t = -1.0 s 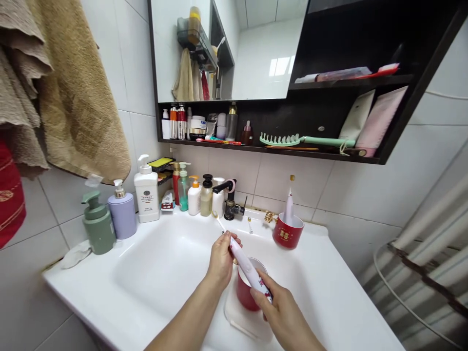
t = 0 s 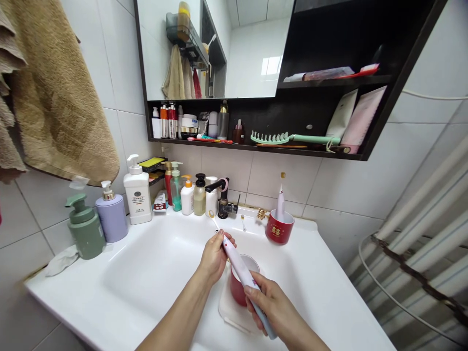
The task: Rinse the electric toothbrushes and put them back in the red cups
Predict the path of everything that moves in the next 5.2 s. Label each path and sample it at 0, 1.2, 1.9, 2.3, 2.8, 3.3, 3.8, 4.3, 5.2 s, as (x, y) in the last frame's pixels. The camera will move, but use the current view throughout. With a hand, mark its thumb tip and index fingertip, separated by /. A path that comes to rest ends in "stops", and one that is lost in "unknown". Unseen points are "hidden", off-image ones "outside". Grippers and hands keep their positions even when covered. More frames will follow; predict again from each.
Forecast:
pink-and-blue electric toothbrush with cartoon print: (245, 278) (254, 241) (281, 248) (325, 227) (315, 214) (311, 216) stops
plain pink-and-blue electric toothbrush: (280, 208) (280, 208) (280, 208) (280, 208) (283, 205) (276, 233) (264, 243) (272, 289) (257, 283)
red cup with gold handle: (241, 284) (241, 284) (280, 285) (324, 257) (312, 239) stops
red cup with gold handle: (279, 227) (279, 227) (279, 227) (279, 227) (278, 225) (274, 253) (258, 281) (252, 281) (252, 281)
white brush head with yellow bristles: (214, 219) (277, 195) (290, 210) (332, 192) (319, 188) (315, 186) stops
white brush head with yellow bristles: (282, 180) (282, 180) (282, 180) (282, 180) (285, 181) (283, 198) (283, 202) (242, 224) (229, 223)
left hand: (224, 230)/(228, 237) (238, 249)/(242, 242) (278, 286)/(281, 286) (321, 254)/(325, 256) (306, 230)/(306, 220) (278, 260)/(278, 257) (260, 293)/(261, 287) (252, 235)/(255, 240) (237, 231)/(239, 235)
right hand: (244, 286)/(236, 283) (246, 254)/(247, 249) (277, 257)/(282, 261) (319, 234)/(333, 242) (316, 218)/(318, 222) (287, 234)/(288, 231) (267, 236)/(266, 237) (264, 277)/(257, 274) (254, 282)/(249, 286)

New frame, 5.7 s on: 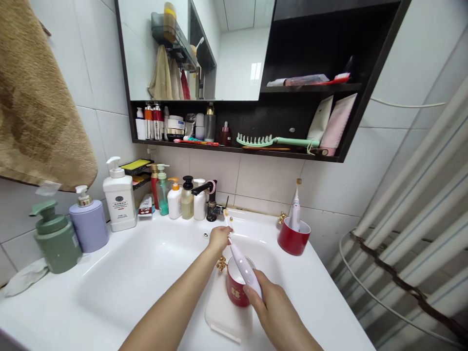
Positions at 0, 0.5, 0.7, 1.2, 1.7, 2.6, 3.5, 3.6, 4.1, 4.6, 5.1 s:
plain pink-and-blue electric toothbrush: (250, 280) (252, 276) (252, 277) (245, 280) (241, 284) (245, 284) (246, 289) (247, 291) (252, 294) (246, 245) (265, 220)
red cup with gold handle: (238, 284) (238, 284) (238, 284) (238, 284) (238, 284) (238, 284) (238, 284) (238, 284) (238, 284) (241, 285) (262, 244)
white brush head with yellow bristles: (227, 216) (238, 221) (239, 226) stops
white brush head with yellow bristles: (231, 222) (232, 222) (233, 221) (214, 230) (213, 227) (221, 227) (223, 222) (225, 223) (232, 220) (248, 204) (271, 189)
left hand: (230, 229)/(232, 232) (239, 226)/(238, 223) (234, 229)/(234, 226) (223, 234)/(222, 242) (222, 231)/(219, 239) (230, 235)/(232, 242) (233, 234)/(235, 242) (234, 234)/(238, 242) (239, 238)/(245, 248) (229, 294)/(234, 283) (258, 245)/(258, 239)
right hand: (248, 286)/(243, 279) (250, 286)/(245, 272) (249, 286)/(244, 273) (245, 286)/(238, 280) (239, 287)/(235, 295) (240, 286)/(234, 282) (240, 281)/(238, 293) (240, 281)/(238, 290) (246, 274)/(241, 283) (243, 244)/(244, 243) (261, 220)/(262, 220)

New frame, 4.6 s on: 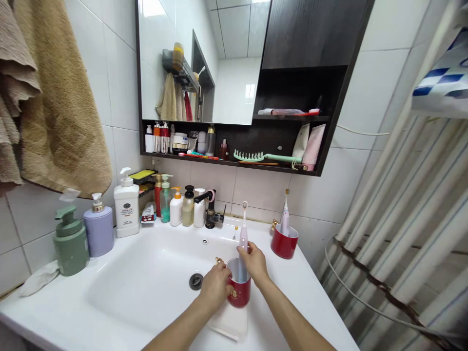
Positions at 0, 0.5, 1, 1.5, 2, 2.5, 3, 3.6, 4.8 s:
pink-and-blue electric toothbrush with cartoon print: (284, 223) (284, 223) (284, 223) (284, 223) (284, 223) (285, 223) (289, 249) (228, 252) (230, 273)
plain pink-and-blue electric toothbrush: (243, 246) (258, 225) (263, 215) stops
red cup with gold handle: (284, 242) (284, 242) (284, 242) (284, 242) (284, 242) (281, 244) (287, 271) (237, 275) (239, 267)
red cup with gold handle: (238, 284) (256, 246) (260, 233) stops
white brush head with yellow bristles: (287, 197) (287, 197) (287, 197) (287, 197) (287, 197) (286, 197) (287, 209) (216, 214) (209, 229)
white brush head with yellow bristles: (244, 210) (264, 198) (268, 192) stops
left hand: (228, 290)/(232, 281) (253, 247)/(253, 241) (257, 231)/(258, 228) (260, 221)/(246, 199) (238, 205)/(252, 223) (241, 239)/(248, 262) (248, 270)/(249, 275) (228, 240)/(227, 237) (215, 236)/(219, 238)
right hand: (240, 245)/(240, 245) (256, 224)/(256, 225) (260, 213)/(262, 212) (262, 221)/(272, 203) (274, 213)/(263, 226) (275, 228)/(277, 231) (287, 268)/(291, 273) (239, 277)/(240, 280) (232, 276)/(232, 284)

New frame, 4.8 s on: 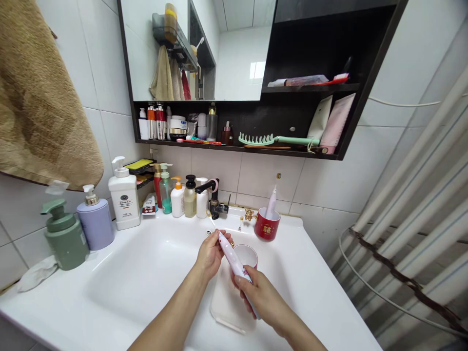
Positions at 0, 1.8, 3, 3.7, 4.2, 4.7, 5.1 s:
pink-and-blue electric toothbrush with cartoon print: (237, 270) (241, 259) (242, 259) (235, 264) (237, 267) stops
white brush head with yellow bristles: (212, 222) (232, 222) stops
white brush head with yellow bristles: (241, 223) (241, 223) hidden (211, 220) (213, 223) (213, 216) (214, 214)
left hand: (219, 230)/(223, 232) (233, 222)/(232, 226) unknown

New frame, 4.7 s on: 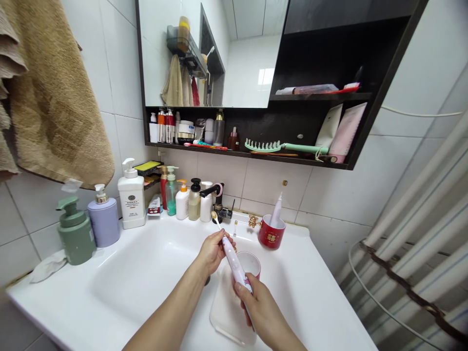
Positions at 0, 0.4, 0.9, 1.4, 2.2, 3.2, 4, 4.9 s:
pink-and-blue electric toothbrush with cartoon print: (238, 272) (239, 275) (238, 277) (256, 235) (257, 263) (306, 225) hidden (302, 223)
red cup with gold handle: (248, 269) (248, 269) (248, 269) (245, 278) (257, 289) (302, 246) hidden (300, 244)
white brush head with yellow bristles: (216, 220) (218, 219) (220, 218) (268, 189) (262, 219) (315, 197) hidden (308, 194)
white brush head with yellow bristles: (284, 187) (284, 187) (284, 187) (284, 187) (284, 187) (284, 187) (300, 199) (290, 199)
left hand: (226, 231)/(228, 236) (226, 229)/(229, 235) (226, 227)/(229, 235) (241, 253)/(241, 248) (252, 290)/(256, 287) (278, 235)/(279, 232) (265, 226)/(271, 226) (259, 253)/(262, 242)
right hand: (238, 281)/(238, 290) (235, 277)/(239, 290) (237, 274)/(238, 289) (253, 238)/(250, 236) (256, 256)/(254, 257) (303, 224)/(302, 224) unknown

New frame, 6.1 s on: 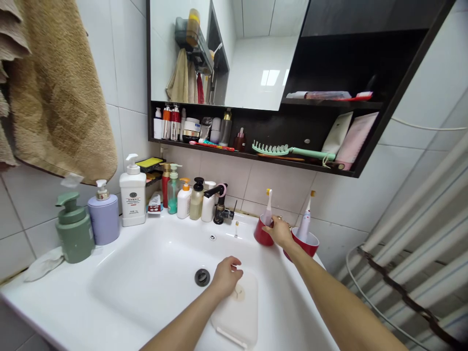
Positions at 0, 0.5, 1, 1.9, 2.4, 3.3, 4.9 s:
plain pink-and-blue electric toothbrush: (267, 217) (251, 263) (247, 266) (257, 303) (249, 298) (249, 303) hidden
red cup with gold handle: (265, 232) (247, 272) (245, 278) stops
white brush head with yellow bristles: (269, 196) (261, 256) (260, 253) (233, 235) (230, 234) (230, 234) (245, 225)
left hand: (240, 272)/(242, 266) (236, 272)/(240, 255) (238, 273)/(242, 263) (242, 247)/(244, 252) (239, 245)/(238, 251) (235, 246)/(238, 247) (242, 231)/(239, 228)
right hand: (265, 221)/(266, 221) (250, 275)/(248, 272) (247, 273)/(245, 272) (254, 280)/(244, 291) (244, 285)/(242, 297) (244, 280)/(242, 296) unknown

